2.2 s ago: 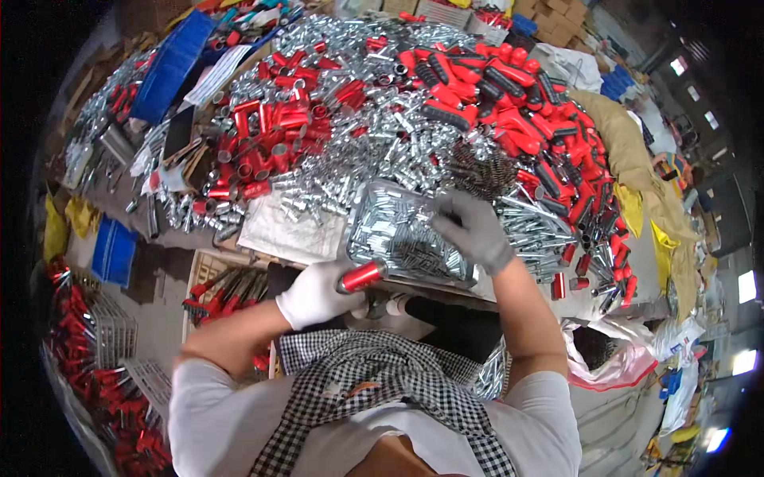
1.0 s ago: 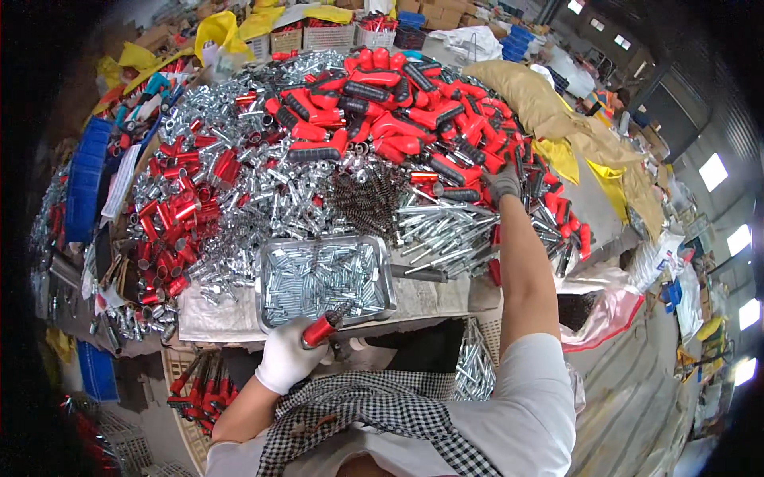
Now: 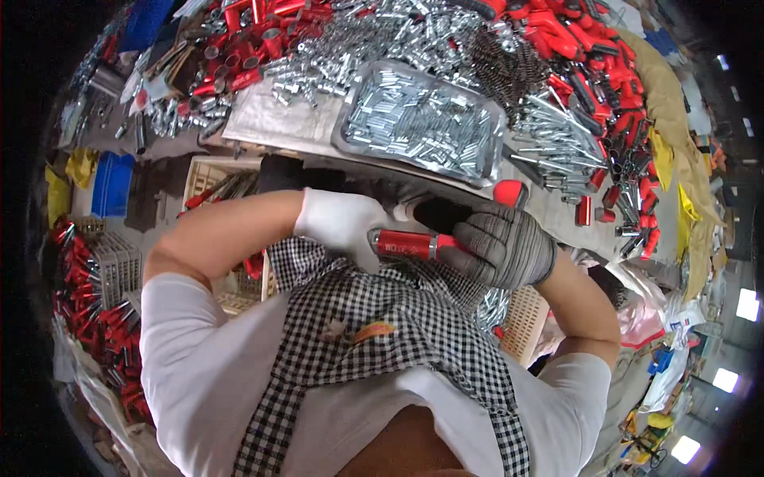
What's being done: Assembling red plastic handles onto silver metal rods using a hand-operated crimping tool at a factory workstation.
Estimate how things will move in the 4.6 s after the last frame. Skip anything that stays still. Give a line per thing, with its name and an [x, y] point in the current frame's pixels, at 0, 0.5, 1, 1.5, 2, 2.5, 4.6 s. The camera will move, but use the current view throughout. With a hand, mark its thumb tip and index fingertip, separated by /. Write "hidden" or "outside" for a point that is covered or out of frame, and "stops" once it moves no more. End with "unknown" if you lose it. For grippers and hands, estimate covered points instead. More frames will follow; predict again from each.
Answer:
metal barrel with red sleeve: [399, 243] [402, 217] [410, 189] [411, 213] [421, 175] [389, 257] [402, 192]
red and black pistol-grip handle: [483, 236] [467, 241] [474, 221] [476, 238] [484, 212] [483, 232] [457, 242]
left hand: [370, 269]/[369, 253] [363, 216]/[366, 205] [382, 195]/[380, 180] [384, 230]/[381, 211] [391, 166]/[395, 149] [359, 282]/[355, 275] [375, 190]/[374, 178]
right hand: [469, 273]/[447, 250] [449, 247]/[440, 215] [461, 225]/[457, 184] [463, 251]/[448, 212] [462, 223]/[455, 183] [458, 271]/[433, 255] [440, 240]/[426, 204]

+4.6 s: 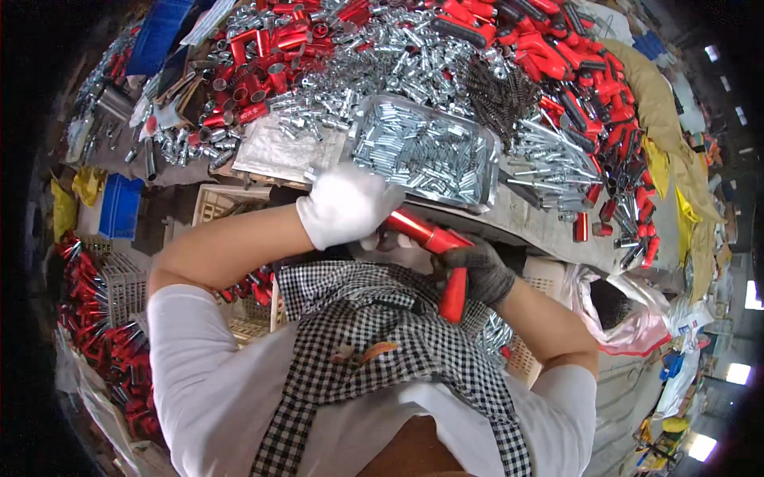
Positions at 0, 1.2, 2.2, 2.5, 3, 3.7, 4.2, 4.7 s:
metal barrel with red sleeve: [403, 222] [300, 199] [320, 210] [337, 218] [336, 212] [335, 204] [331, 205] [338, 212]
red and black pistol-grip handle: [456, 266] [311, 250] [304, 265] [312, 261] [307, 255] [302, 252] [299, 251] [302, 266]
small silver metal fitting: hidden hidden [361, 103] [353, 191] [365, 189] [360, 187] [354, 188] [361, 195]
left hand: [378, 220]/[376, 209] [308, 169]/[294, 189] [340, 202]/[353, 192] [370, 216]/[373, 178] [369, 210]/[382, 172] [367, 201]/[367, 182] [363, 202]/[362, 180] [368, 212]/[370, 185]
right hand: [440, 265]/[426, 231] [337, 272]/[320, 214] [353, 112]/[363, 99] [364, 190]/[360, 169] [387, 183]/[362, 172] [425, 12]/[432, 6] [444, 11]/[445, 9] outside

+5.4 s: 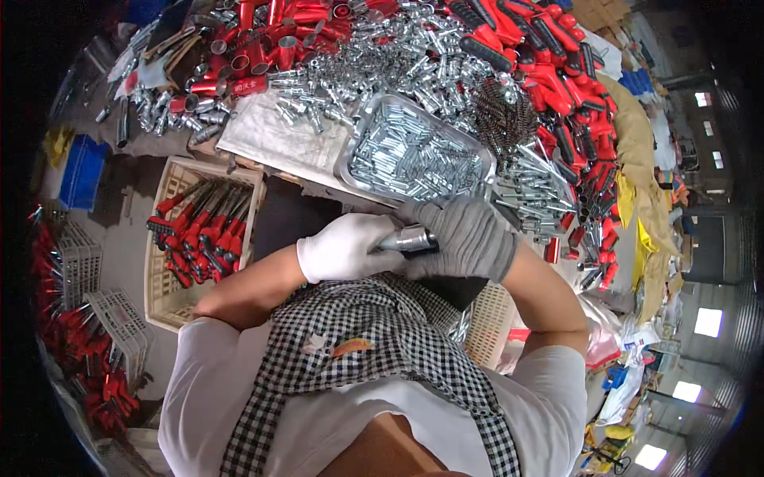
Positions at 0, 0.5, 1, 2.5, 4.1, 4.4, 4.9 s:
metal barrel with red sleeve: [374, 244] [377, 257] [377, 253] [375, 256] [397, 248] stops
red and black pistol-grip handle: [296, 259] [299, 254] hidden hidden [434, 277] [400, 273] [401, 272]
wide silver nozzle sleeve: [411, 238] [422, 253] [412, 250] [409, 255] [372, 236] hidden hidden
left hand: [399, 266]/[383, 247] [401, 275]/[399, 253] [401, 275]/[397, 251] [401, 278]/[394, 252] [373, 242]/[382, 243] [395, 246]/[401, 254] [393, 236]/[407, 241]
right hand: [412, 278]/[409, 223] [439, 256]/[447, 198] [429, 265]/[422, 241] [423, 271]/[420, 242] [433, 272]/[418, 259] [397, 262]/[395, 261] [398, 258]/[395, 260]

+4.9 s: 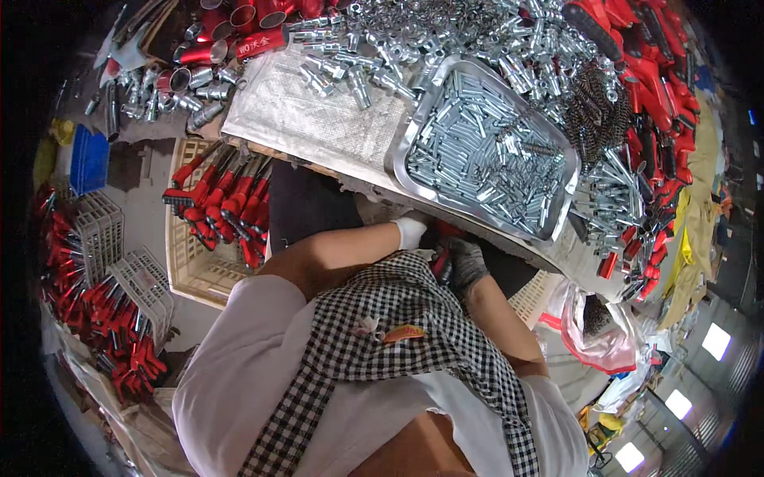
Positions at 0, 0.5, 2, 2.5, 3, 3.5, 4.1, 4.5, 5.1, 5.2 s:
metal barrel with red sleeve: [439, 227] hidden hidden [447, 266] [463, 308] [359, 282] [196, 200] hidden hidden hidden
red and black pistol-grip handle: [444, 250] hidden hidden [462, 314] [474, 331] [417, 335] [206, 262] hidden hidden hidden
wide silver nozzle sleeve: hidden hidden hidden [422, 230] [428, 286] [226, 180] [209, 172] hidden hidden hidden
left hand: [440, 207]/[454, 214] [363, 246]/[369, 239] [405, 216]/[411, 196] [417, 184]/[437, 189] [488, 320]/[481, 306] [280, 354]/[347, 307] [207, 229]/[202, 221] [210, 183]/[204, 175] [203, 188]/[196, 183] [205, 190]/[196, 187]
right hand: [443, 235]/[439, 235] [426, 199]/[423, 192] [421, 250]/[418, 237] [471, 298]/[452, 282] [477, 295]/[450, 299] [399, 238]/[357, 261] [386, 232]/[372, 230] [412, 249]/[405, 239] [431, 251]/[426, 240] [428, 255]/[425, 245]

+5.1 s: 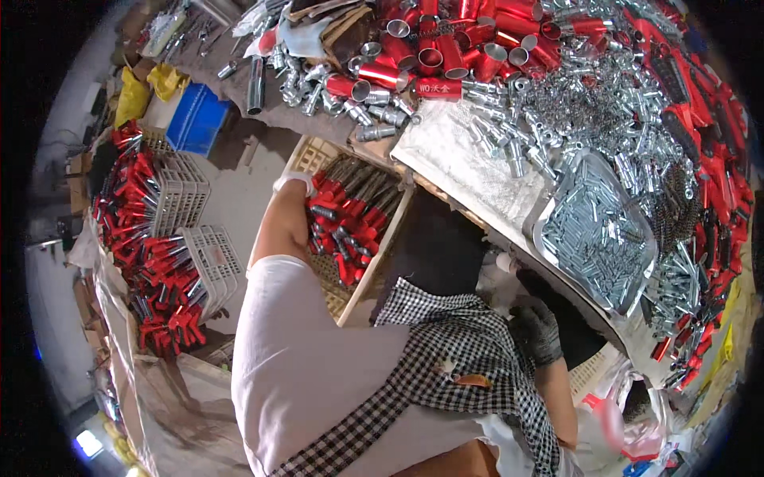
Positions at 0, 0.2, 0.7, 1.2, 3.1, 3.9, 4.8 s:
silver metal rod: hidden hidden hidden hidden [662, 311] [649, 325] [609, 300]
left hand: [312, 196]/[304, 189] [313, 198]/[303, 192] [306, 185]/[301, 180] [312, 180]/[307, 180] unknown
right hand: [521, 311]/[518, 301] [516, 314]/[514, 306] [510, 317]/[510, 307] [534, 309]/[526, 292] [654, 308]/[667, 303] [631, 354]/[646, 304] [592, 320]/[580, 294]

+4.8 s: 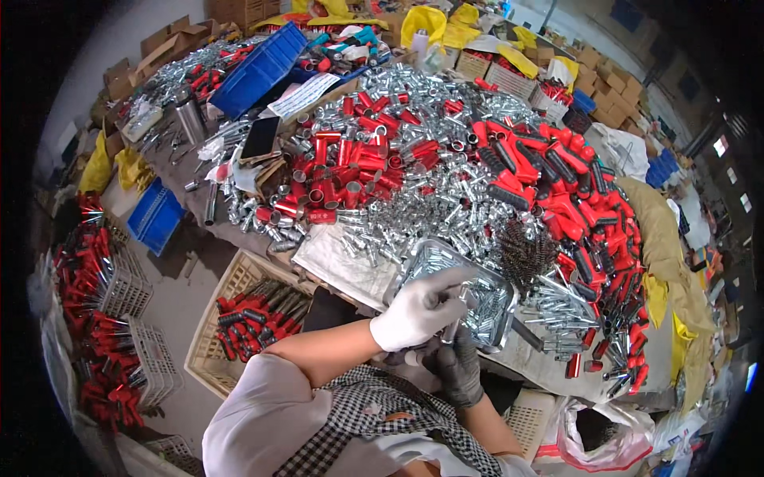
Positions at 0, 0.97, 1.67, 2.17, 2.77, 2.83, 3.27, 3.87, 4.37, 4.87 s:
silver metal rod: [454, 324] [497, 312] [495, 304] [444, 327] [497, 343] [531, 346] [507, 347] [493, 346] [465, 363] [495, 329]
small silver pin: hidden hidden hidden hidden hidden hidden hidden [449, 304] [454, 356] hidden
left hand: [457, 309]/[469, 281] [417, 151]/[415, 146] [422, 131]/[417, 123] [444, 303]/[445, 293] [453, 334]/[463, 305] [457, 312]/[461, 283] [457, 297]/[459, 275] [449, 314]/[467, 300] [445, 369]/[456, 354] [499, 322]/[515, 295]
right hand: [447, 344]/[438, 333] [476, 327]/[488, 308] [481, 317]/[486, 309] [452, 348]/[454, 333] [491, 366]/[488, 348] [524, 356]/[512, 345] [512, 379]/[505, 356] [496, 365]/[505, 349] [447, 376]/[473, 334] [488, 346]/[498, 328]

